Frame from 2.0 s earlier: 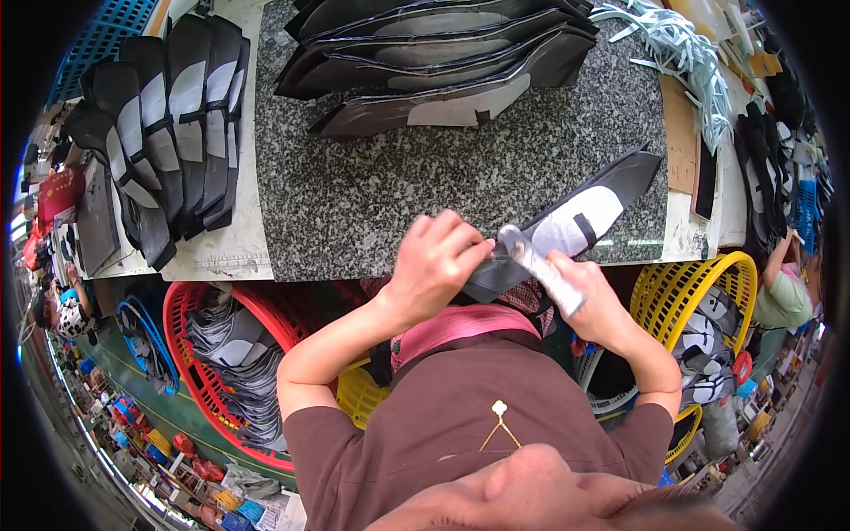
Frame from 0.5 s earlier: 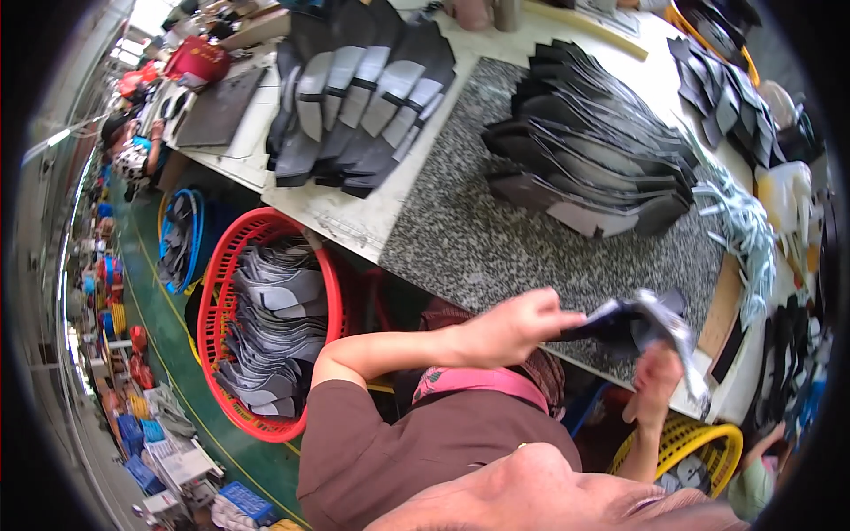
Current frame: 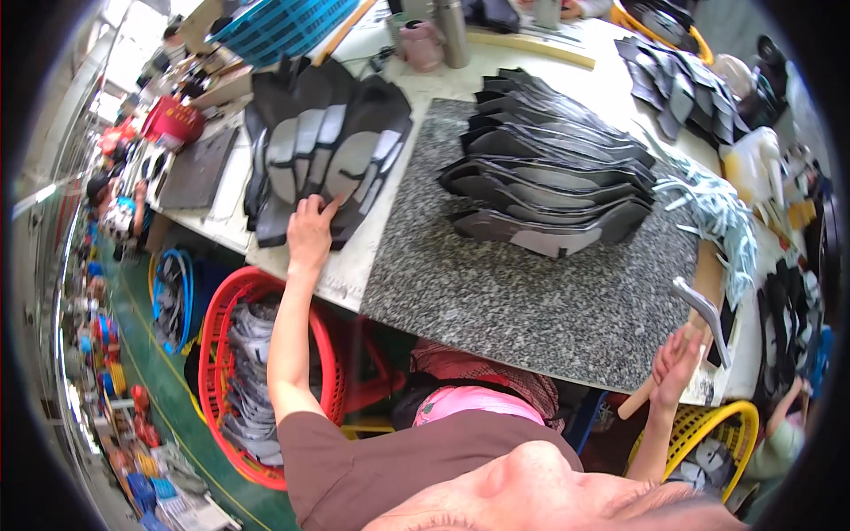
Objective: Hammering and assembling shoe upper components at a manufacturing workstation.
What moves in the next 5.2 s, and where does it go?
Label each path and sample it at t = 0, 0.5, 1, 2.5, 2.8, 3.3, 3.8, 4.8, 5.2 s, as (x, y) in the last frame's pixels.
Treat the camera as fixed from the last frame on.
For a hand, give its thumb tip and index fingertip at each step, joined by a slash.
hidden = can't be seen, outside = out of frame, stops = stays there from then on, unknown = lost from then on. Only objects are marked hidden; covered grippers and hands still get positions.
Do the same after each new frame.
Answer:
metal hammer with wooden handle: (693, 325) (582, 229) (615, 261) (632, 363) (609, 368) (602, 364) (593, 372) (597, 369) (611, 372)
black and grey shoe upper piece: (550, 239) (555, 252) (552, 363) (532, 362) (534, 363) (530, 369) (579, 339) (539, 365) (532, 370)
left hand: (330, 218)/(339, 197) (537, 275)/(528, 248) (525, 366)/(522, 347) (569, 345)/(573, 339) (564, 346)/(573, 340) (552, 353)/(558, 345) (537, 324)/(536, 352) (557, 349)/(552, 333) (542, 356)/(551, 349)
right hand: (700, 333)/(675, 347) (584, 240)/(591, 247) (616, 270)/(621, 275) (621, 373)/(620, 362) (607, 376)/(609, 372) (604, 373)/(609, 373) (590, 383)/(595, 375) (592, 382)/(587, 375) (602, 380)/(605, 375)

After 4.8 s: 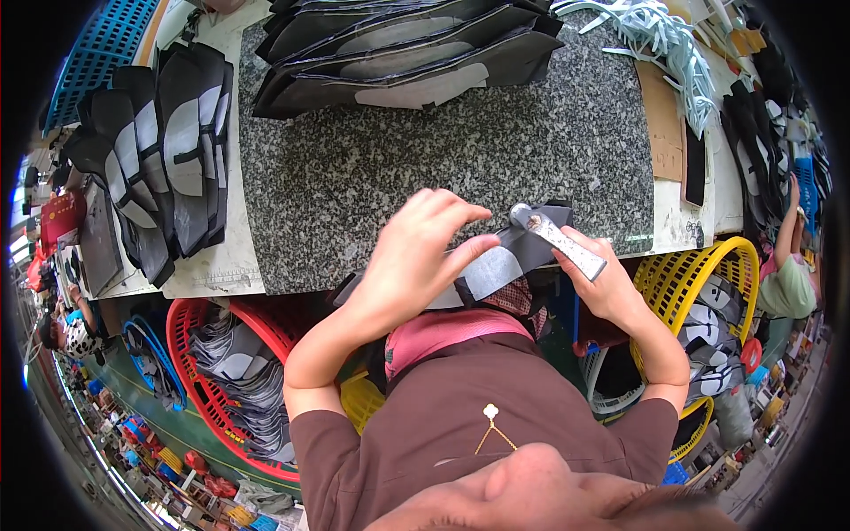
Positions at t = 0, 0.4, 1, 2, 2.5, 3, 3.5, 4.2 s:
metal hammer with wooden handle: (558, 242) (576, 247) (550, 250) (578, 213) (571, 223) (573, 222) (544, 233) (522, 257)
black and grey shoe upper piece: (475, 275) (478, 271) (476, 275) (514, 233) (519, 232) (516, 237) (510, 246) (511, 248)
left hand: (489, 251)/(476, 229) (482, 251)/(490, 239) (473, 250)/(469, 242) (512, 207)/(512, 198) (498, 224)/(512, 208) (501, 222)/(501, 215) (474, 241)/(476, 229) (457, 257)/(461, 240)
right hand: (557, 260)/(548, 251) (567, 260)/(569, 253) (548, 266)/(552, 256) (577, 226)/(576, 226) (582, 232)/(585, 230) (567, 239)/(562, 230) (548, 242)/(550, 240) (537, 268)/(529, 258)

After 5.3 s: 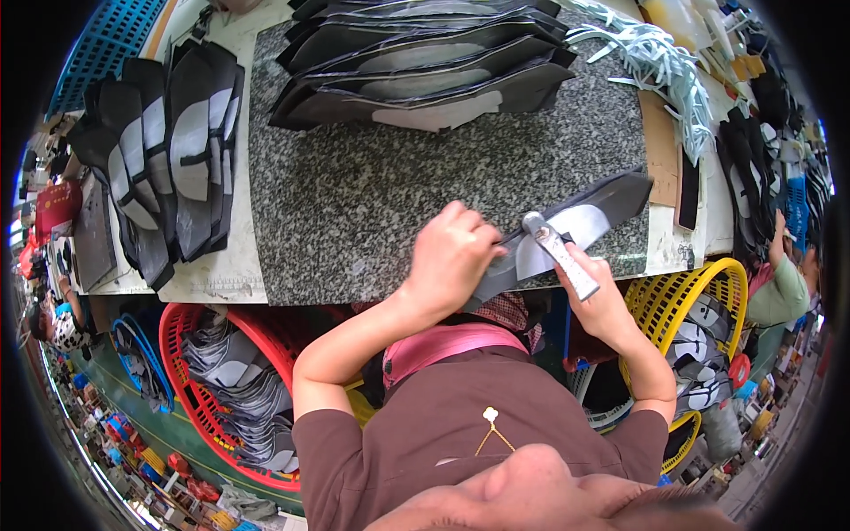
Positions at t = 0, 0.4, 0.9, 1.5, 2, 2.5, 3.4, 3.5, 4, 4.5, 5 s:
metal hammer with wooden handle: (560, 256) (542, 264) (541, 274) (521, 272) (511, 280) (517, 270) (638, 180) (620, 154) (477, 79) (581, 93) (604, 267)
black and grey shoe upper piece: (555, 242) (562, 232) (551, 239) (541, 235) (538, 240) (540, 234) (170, 169) stops
black and grey shoe upper piece: (436, 112) (436, 112) (436, 112) (436, 112) (436, 112) (436, 112) (436, 112) (436, 112) (539, 239) (480, 285) (513, 265)
black and grey shoe upper piece: hidden hidden hidden hidden hidden hidden hidden hidden (456, 133) (441, 109) (441, 109)
left hand: (489, 253)/(487, 245) (475, 270)/(488, 248) (464, 273)/(472, 254) (454, 273)/(448, 262) (456, 281)/(452, 270) (482, 305)/(492, 277) (205, 213)/(192, 198) (251, 170)/(229, 156) (521, 283)/(513, 266) (460, 294)/(455, 262) (542, 244)/(546, 210)
right hand: (561, 261)/(563, 256) (552, 277)/(554, 266) (540, 283)/(540, 276) (528, 289)/(533, 282) (520, 291)/(521, 282) (512, 284)/(520, 278) (645, 180)/(620, 205) (619, 156)/(595, 179) (495, 89)/(524, 97) (575, 114)/(564, 123) (598, 280)/(595, 279)

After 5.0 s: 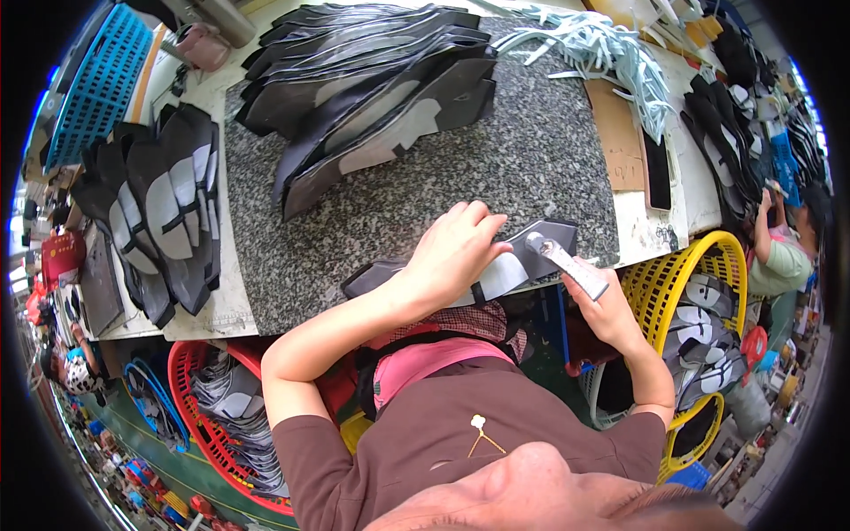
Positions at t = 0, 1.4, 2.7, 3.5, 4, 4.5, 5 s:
metal hammer with wooden handle: (568, 264) (577, 254) (568, 254) (565, 274) (563, 249) (582, 223) (537, 248)
black and grey shoe upper piece: (478, 275) (486, 280) (482, 294) (481, 298) (487, 278) (505, 258) (498, 265)
left hand: (502, 250)/(501, 218) (512, 250)/(526, 237) (491, 273)/(500, 262) (466, 289)/(481, 272) (477, 264)/(488, 250) (482, 253)/(494, 235) (475, 257)/(477, 247)
right hand: (563, 278)/(563, 278) (583, 262)/(584, 259) (563, 269)/(564, 262) (552, 288)/(557, 286) (561, 263)/(556, 262) (575, 233)/(571, 236) (544, 264)/(542, 257)

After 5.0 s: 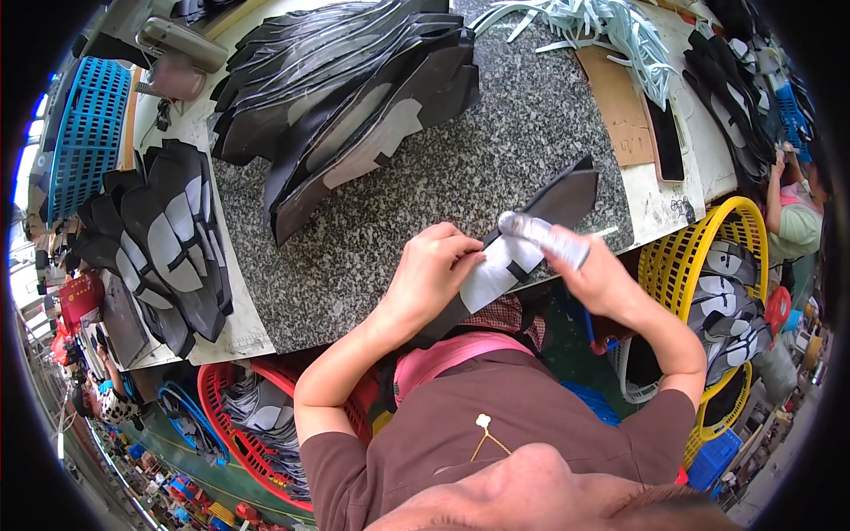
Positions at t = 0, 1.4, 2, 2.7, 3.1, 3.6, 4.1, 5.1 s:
metal hammer with wooden handle: (545, 239) (501, 283) (520, 262) (527, 257) (509, 269) (499, 260) (648, 157) (375, 98)
black and grey shoe upper piece: (505, 260) (495, 274) (521, 240) (523, 234) (523, 233) (523, 229) (492, 226) (150, 271)
black and grey shoe upper piece: (373, 143) (373, 143) (373, 143) (373, 143) (373, 143) (373, 143) (373, 143) (429, 226)
left hand: (481, 255)/(480, 244) (434, 302)/(435, 289) (456, 268)/(459, 255) (447, 275)/(438, 266) (445, 284)/(445, 267) (468, 298)/(465, 277) (454, 257)/(473, 234) (497, 243)/(464, 227)
right hand: (553, 255)/(551, 247) (513, 298)/(512, 289) (532, 274)/(525, 263) (530, 278)/(524, 268) (510, 282)/(503, 270) (503, 275)/(505, 267) (660, 171)/(630, 181) (386, 111)/(419, 103)

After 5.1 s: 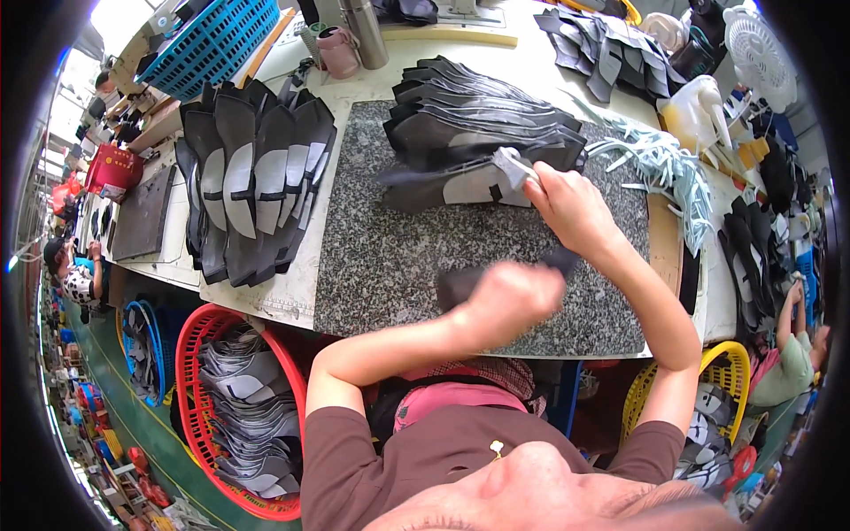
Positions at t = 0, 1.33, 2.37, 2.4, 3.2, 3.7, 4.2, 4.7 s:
metal hammer with wooden handle: (518, 170) (561, 301) (572, 310) (565, 314) (559, 320) (540, 315) (595, 292) (595, 293)
black and grey shoe upper piece: (505, 281) (472, 331) (477, 333) (476, 335) (475, 342) (477, 343) (495, 335) (525, 322)
left hand: (551, 312)/(535, 291) (514, 295)/(519, 292) (503, 310)/(507, 302) (502, 310)/(508, 301) (485, 322)/(496, 311) (477, 324)/(479, 317) (499, 315)/(506, 309) (516, 311)/(522, 300)
right hand: (523, 183)/(543, 188) (575, 310)/(574, 309) (560, 325)/(558, 316) (559, 326)/(557, 318) (551, 331)/(551, 322) (544, 331)/(545, 325) (580, 310)/(577, 307) (589, 304)/(586, 306)

